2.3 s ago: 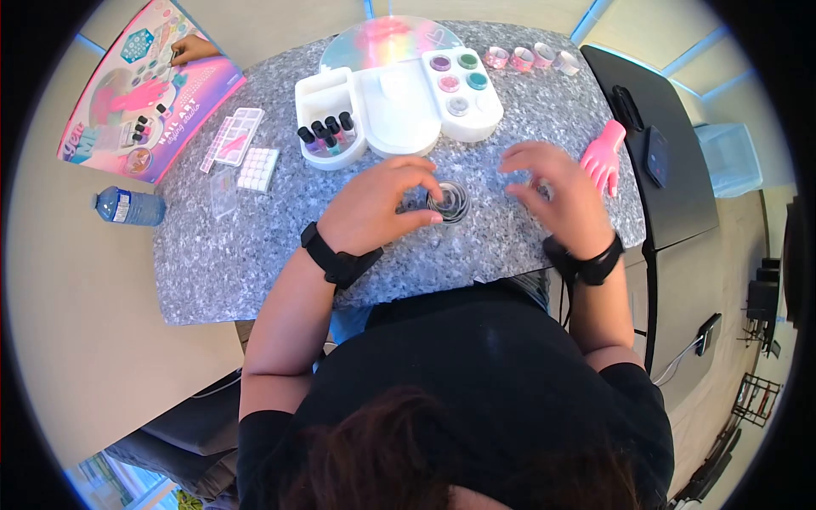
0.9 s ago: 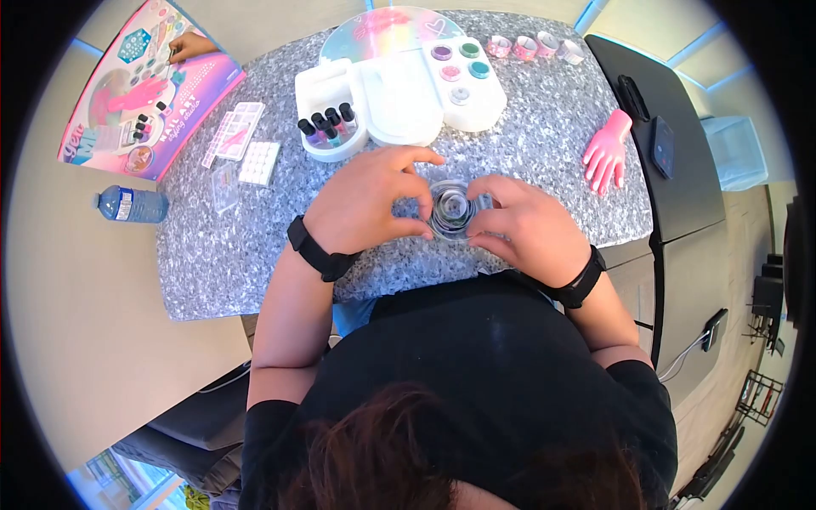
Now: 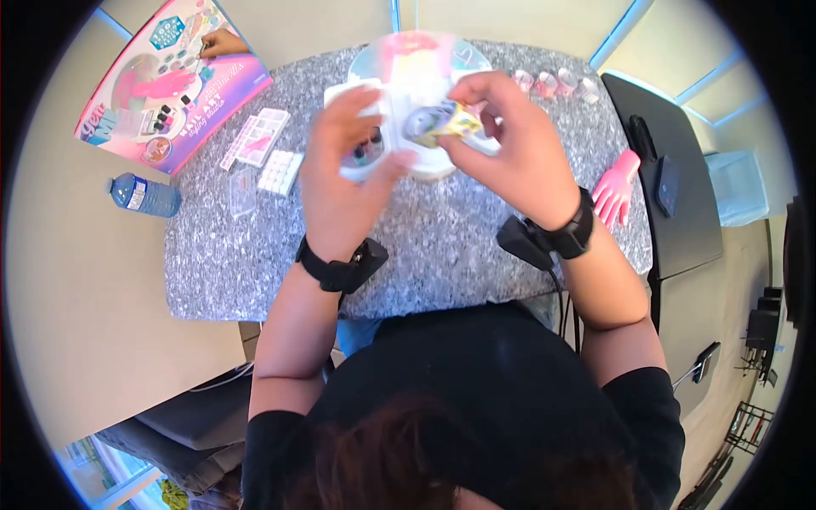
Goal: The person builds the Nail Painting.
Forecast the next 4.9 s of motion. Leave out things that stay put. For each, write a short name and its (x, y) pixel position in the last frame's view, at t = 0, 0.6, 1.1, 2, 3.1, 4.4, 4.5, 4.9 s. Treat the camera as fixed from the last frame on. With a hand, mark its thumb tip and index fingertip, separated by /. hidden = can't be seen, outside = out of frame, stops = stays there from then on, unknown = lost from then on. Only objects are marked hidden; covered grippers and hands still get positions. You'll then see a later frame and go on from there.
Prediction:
yellow patterned sticker roll: (441, 122) (334, 114) (342, 117) stops
pink curled sticker strip: (522, 82) (522, 82) (503, 119) (449, 221) hidden (449, 224) (448, 225) (442, 219)
pink curled sticker strip: (546, 84) (546, 84) hidden hidden (451, 230) (442, 240) (443, 244) hidden
left hand: (412, 144)/(392, 107) (269, 104)/(301, 94) (260, 106)/(292, 88) (383, 142)/(404, 140) (426, 234)/(437, 220) (423, 242)/(423, 226) (427, 243)/(424, 227) (428, 238)/(434, 203)
right hand: (448, 139)/(455, 91) (340, 120)/(339, 98) (483, 40)/(490, 26) (474, 224)/(468, 224) (469, 241)/(468, 223) (471, 245)/(464, 231) (469, 247)/(464, 233) (469, 234)/(456, 215)

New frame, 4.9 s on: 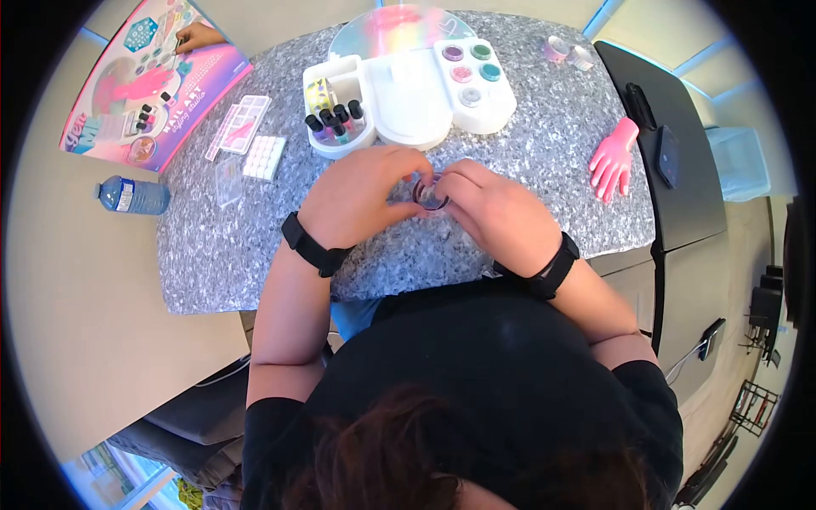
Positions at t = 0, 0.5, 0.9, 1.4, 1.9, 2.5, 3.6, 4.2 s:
pink curled sticker strip: (430, 193) (433, 187) (433, 187) (431, 185) (456, 179) (456, 179) (460, 183) (461, 203)
lilac curled sticker strip: (556, 50) (556, 50) (551, 55) (507, 151) (444, 180) (450, 191) hidden hidden
pale curled sticker strip: (580, 57) (580, 57) (580, 57) (580, 57) (580, 57) (580, 57) (535, 161) (469, 174)
left hand: (417, 213)/(421, 176) (423, 197)/(432, 146) (427, 181)/(433, 140) (430, 198)/(430, 161) (436, 180)/(448, 142) (426, 196)/(420, 175) (443, 207)/(447, 189) (446, 205)/(447, 186)
right hand: (459, 207)/(444, 187) (582, 76)/(585, 38) (565, 60)/(562, 52) (527, 168)/(524, 163) (473, 203)/(473, 194) (480, 198)/(474, 180) (538, 175)/(537, 157) (494, 195)/(488, 179)

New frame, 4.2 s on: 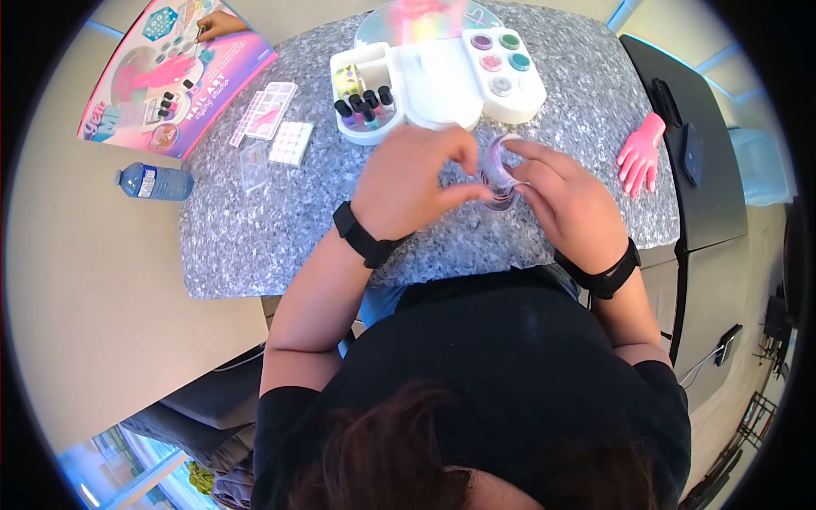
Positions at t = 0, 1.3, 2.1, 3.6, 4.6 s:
pink curled sticker strip: (498, 196) (498, 196) (480, 187) (414, 47) (419, 82)
pale curled sticker strip: (498, 163) (485, 200) (473, 202) hidden hidden
left hand: (477, 194)/(479, 174) (450, 214)/(447, 191) (462, 174)/(457, 147) (337, 76)/(349, 76) (348, 81)/(360, 84)
right hand: (526, 185)/(520, 169) (518, 214)/(520, 193) (500, 214)/(501, 195) (433, 63)/(417, 17) (425, 96)/(394, 52)

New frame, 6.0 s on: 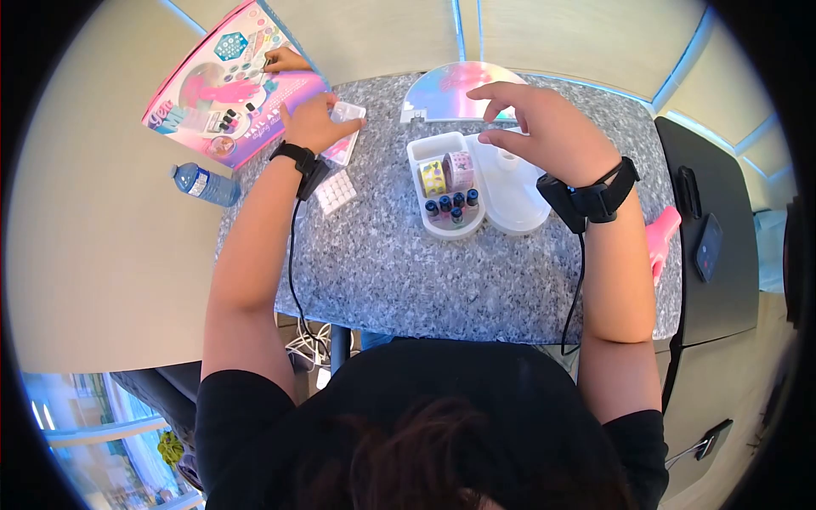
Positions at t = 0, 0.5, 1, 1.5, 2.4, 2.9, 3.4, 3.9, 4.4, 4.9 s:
clear plastic nail tray: (344, 131) (393, 105) (428, 125) (427, 128) (425, 124) (421, 121) (416, 123) (416, 123) (410, 131) (426, 123)
white grid adhesive sheet: (334, 191) (334, 191) (334, 191) (343, 189) (427, 145) stops
small clear plastic bag: (295, 199) (295, 199) hidden hidden hidden (293, 194) (304, 191) (302, 186) (366, 146) (425, 131)
pink nail sticker sheet: (293, 159) (293, 159) (293, 159) (293, 159) (293, 159) (293, 159) (293, 159) (293, 159) (293, 159) (319, 136)
left hand: (364, 122)/(332, 101) (411, 92)/(376, 67) (332, 152)/(322, 127) (351, 207)/(331, 170) (322, 138)/(292, 126) (303, 200)/(282, 171) (312, 201)/(292, 165) (307, 196)/(296, 163) (389, 156)/(370, 103) (321, 147)/(296, 134)
right hand: (488, 130)/(473, 94) (433, 129)/(433, 101) (446, 132)/(452, 119) (440, 122)/(436, 97) (446, 129)/(449, 122) (442, 126)/(440, 121) (436, 130)/(431, 121) (437, 132)/(429, 121) (418, 129)/(416, 116) (455, 114)/(454, 107)

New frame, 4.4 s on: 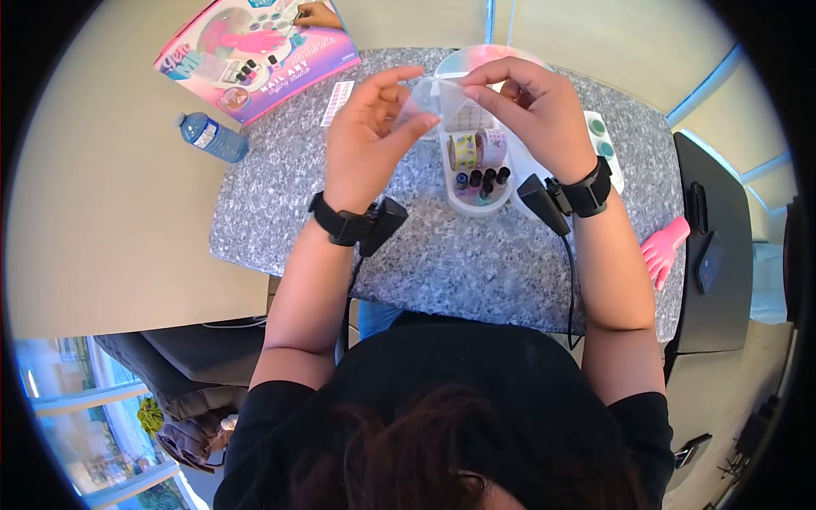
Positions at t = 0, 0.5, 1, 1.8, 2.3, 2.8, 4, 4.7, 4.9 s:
small clear plastic bag: (422, 102) (474, 101) (472, 98) hidden hidden hidden hidden hidden hidden
pink nail sticker sheet: (337, 103) (340, 98) (355, 95) (457, 97) (463, 120) (462, 118) (461, 120) hidden hidden
pink tweezers: (357, 126) (357, 126) (357, 126) (357, 126) (357, 126) hidden (372, 113) (440, 118) (465, 105)
left hand: (431, 120)/(419, 64) (342, 109)/(316, 94) (347, 114)/(328, 93) (424, 126)/(412, 105) (344, 158)/(329, 149) (413, 138)/(398, 137) (366, 125)/(360, 122) (432, 132)/(433, 119) (426, 127)/(429, 114)
right hand: (468, 97)/(466, 85) (497, 92)/(496, 85) (490, 106)/(488, 103) (470, 101)/(467, 88) (470, 111)/(475, 110) (467, 116)/(472, 102) (468, 108)/(468, 101) (445, 135)/(440, 104) (459, 117)/(457, 97)

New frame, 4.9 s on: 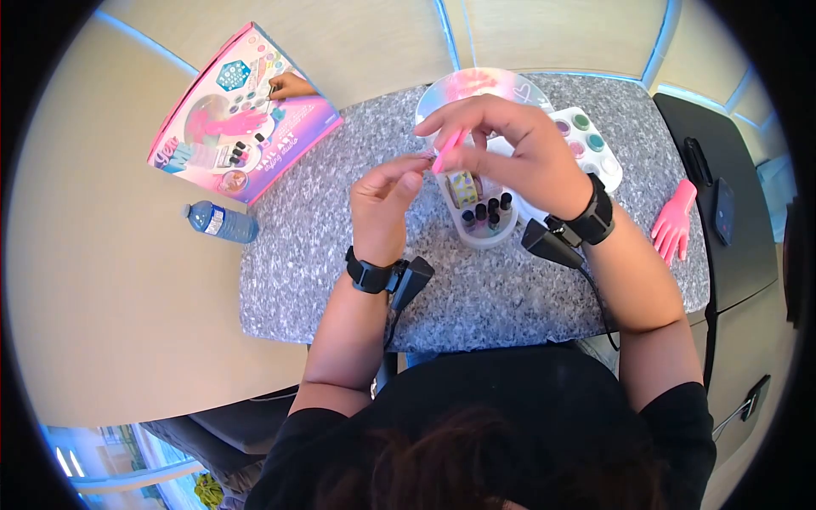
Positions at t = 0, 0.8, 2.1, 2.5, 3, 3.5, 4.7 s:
pink tweezers: (447, 150) (462, 147) (440, 159) (444, 156) (487, 139) (481, 152) (480, 151)
pink plastic practice hand: (673, 222) (673, 222) (673, 222) (673, 222) (673, 222) (673, 222) (621, 169)
left hand: (419, 176)/(419, 163) (409, 167)/(400, 155) (405, 167)/(400, 157) (408, 166)/(410, 157) (348, 146)/(390, 133) (378, 148)/(409, 148) (383, 147)/(402, 141)
right hand: (446, 162)/(438, 143) (457, 161)/(464, 141) (442, 159)/(445, 132) (447, 159)/(451, 147) (490, 136)/(493, 129) (495, 146)/(489, 139) (652, 171)/(615, 139)

